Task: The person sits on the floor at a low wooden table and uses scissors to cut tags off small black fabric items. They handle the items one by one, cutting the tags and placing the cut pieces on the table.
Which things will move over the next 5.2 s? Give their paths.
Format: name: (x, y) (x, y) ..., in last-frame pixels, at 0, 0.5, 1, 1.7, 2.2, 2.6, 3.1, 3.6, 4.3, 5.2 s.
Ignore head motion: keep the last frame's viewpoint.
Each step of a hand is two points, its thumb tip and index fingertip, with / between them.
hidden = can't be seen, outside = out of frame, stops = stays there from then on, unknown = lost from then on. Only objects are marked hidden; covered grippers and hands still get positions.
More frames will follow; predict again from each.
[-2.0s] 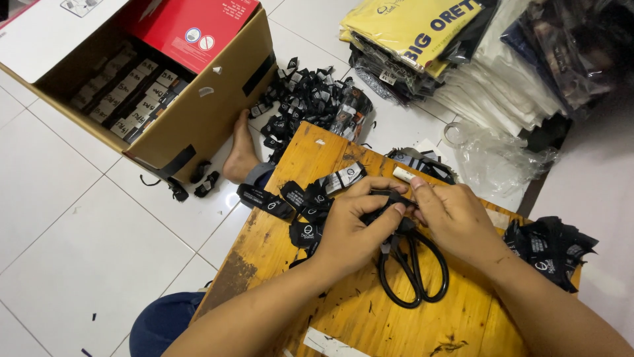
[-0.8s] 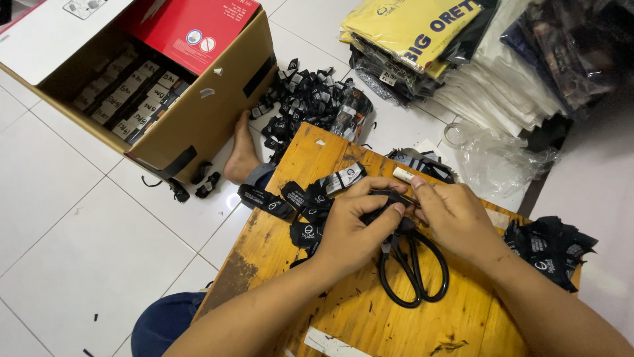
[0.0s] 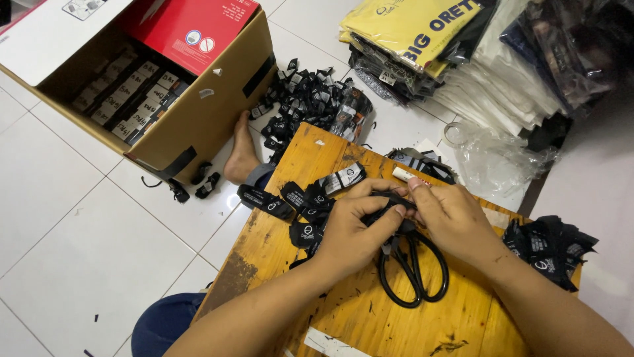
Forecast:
small black thread snips: (413, 203) (413, 204) (412, 204) (413, 205) (426, 193) (447, 208) (420, 236) (443, 195) (453, 201) (468, 184)
black fabric piece with black and white logo tags: (390, 205) (390, 206) (390, 206) (392, 208) (392, 208) (384, 201) (379, 199) (397, 212) (394, 205) (390, 207)
left hand: (405, 207)/(411, 209) (405, 209)/(411, 211) (405, 209)/(411, 212) (407, 210)/(411, 215) (406, 209)/(411, 206) (404, 211)/(406, 194) (377, 198)/(381, 151) (397, 208)/(378, 152) (380, 189)/(400, 182) (403, 205)/(404, 210)
right hand: (417, 185)/(431, 233) (417, 186)/(430, 234) (416, 185)/(431, 233) (415, 189)/(427, 234) (441, 170)/(422, 219) (403, 210)/(406, 200) (387, 231)/(387, 228) (398, 203)/(408, 193) (406, 199)/(404, 192) (423, 174)/(423, 173)

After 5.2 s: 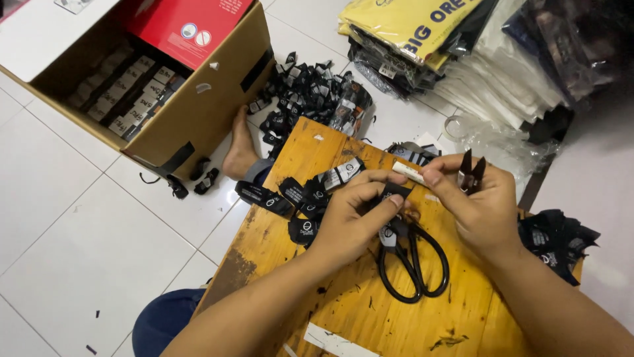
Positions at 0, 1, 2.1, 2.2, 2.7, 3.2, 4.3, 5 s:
small black thread snips: (470, 178) (418, 194) (414, 195) (414, 195) (414, 197) stops
left hand: (402, 201)/(404, 206) (395, 192)/(401, 191) (395, 195)/(401, 198) (396, 194)/(400, 201) (399, 198)/(399, 208) (399, 198)/(405, 203) (404, 205)/(409, 207) (404, 205)/(408, 207)
right hand: (423, 169)/(423, 168) (419, 169)/(420, 219) (416, 173)/(425, 220) (416, 173)/(425, 221) (414, 175)/(422, 221) (413, 174)/(427, 223) (410, 177)/(425, 227) (409, 177)/(429, 228)

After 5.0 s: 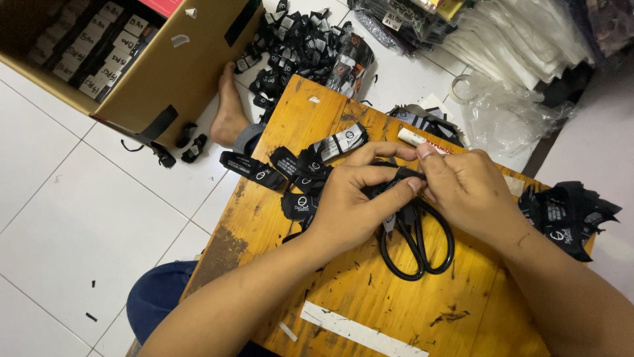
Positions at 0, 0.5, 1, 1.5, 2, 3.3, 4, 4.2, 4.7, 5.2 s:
small black thread snips: (421, 176) (422, 175) (422, 175) (423, 175) (433, 160) (464, 167) (475, 165) (477, 166) (469, 180) (468, 172)
black fabric piece with black and white logo tags: (394, 182) (395, 182) (395, 182) (395, 182) (395, 183) (401, 182) (399, 179) (397, 175) (401, 193) (399, 178)
left hand: (416, 183)/(421, 185) (416, 183)/(422, 185) (415, 183)/(420, 188) (415, 183)/(422, 186) (415, 182)/(423, 179) (400, 174)/(387, 117) (395, 160)/(399, 135) (382, 150)/(390, 127) (406, 164)/(423, 158) (416, 179)/(420, 175)
right hand: (421, 148)/(440, 207) (420, 148)/(443, 207) (419, 148)/(441, 208) (420, 147)/(444, 205) (444, 132)/(429, 188) (408, 178)/(412, 175) (408, 166)/(414, 162) (405, 167)/(411, 164) (404, 182)/(408, 179) (409, 175)/(413, 166)

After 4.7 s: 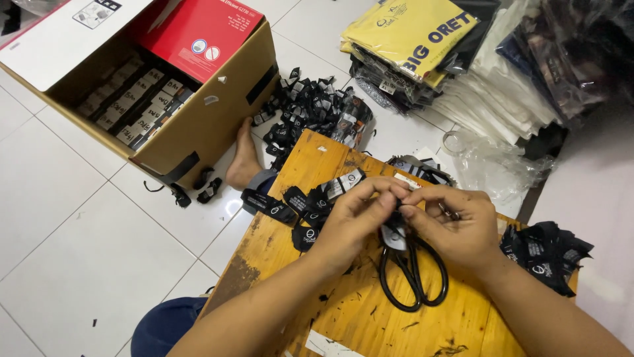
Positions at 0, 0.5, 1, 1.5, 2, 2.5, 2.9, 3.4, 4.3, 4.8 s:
small black thread snips: (446, 209) (446, 204) (463, 189) (473, 184) (424, 242) (443, 198) (442, 198) (448, 197) (450, 206) (450, 201)
black fabric piece with black and white logo tags: (393, 220) (392, 209) (391, 207) (388, 202) (382, 206) (391, 206) stops
left hand: (395, 196)/(409, 192) (405, 208)/(409, 207) (400, 208)/(401, 214) (397, 203)/(398, 203) (371, 198)/(396, 179) (390, 211)/(388, 165) (392, 209)/(386, 164) (385, 201)/(391, 182) (397, 202)/(401, 197) (399, 207)/(403, 204)
right hand: (396, 212)/(398, 209) (400, 207)/(403, 200) (414, 192)/(408, 189) (449, 173)/(431, 182) (393, 231)/(383, 228) (401, 204)/(410, 194) (409, 195)/(406, 191) (409, 191)/(408, 188) (404, 197)/(402, 195) (406, 196)/(406, 193)

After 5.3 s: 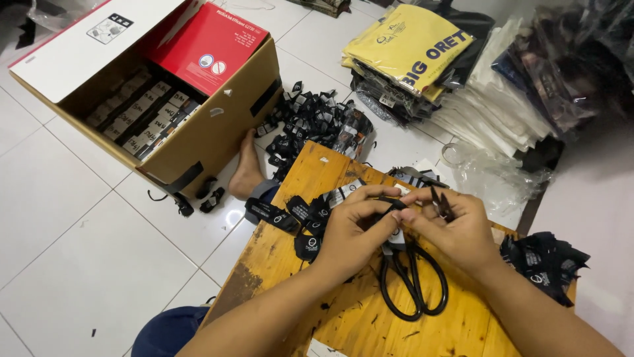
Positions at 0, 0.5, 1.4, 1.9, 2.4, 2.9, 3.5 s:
small black thread snips: (443, 207) (450, 199) (438, 208) (501, 187) (452, 218) (425, 236) (444, 207)
black fabric piece with black and white logo tags: (394, 218) (396, 212) (381, 201) (380, 201) (391, 207) (382, 206) (398, 218)
left hand: (400, 214)/(404, 211) (396, 211)/(400, 211) (380, 195)/(390, 198) (383, 198)/(390, 199) (400, 211)/(403, 196) (373, 201)/(384, 174) (398, 213)/(390, 181)
right hand: (400, 215)/(402, 203) (414, 196)/(412, 190) (403, 209)/(397, 214) (457, 177)/(463, 163) (403, 213)/(403, 207) (388, 227)/(386, 227) (405, 209)/(406, 208)

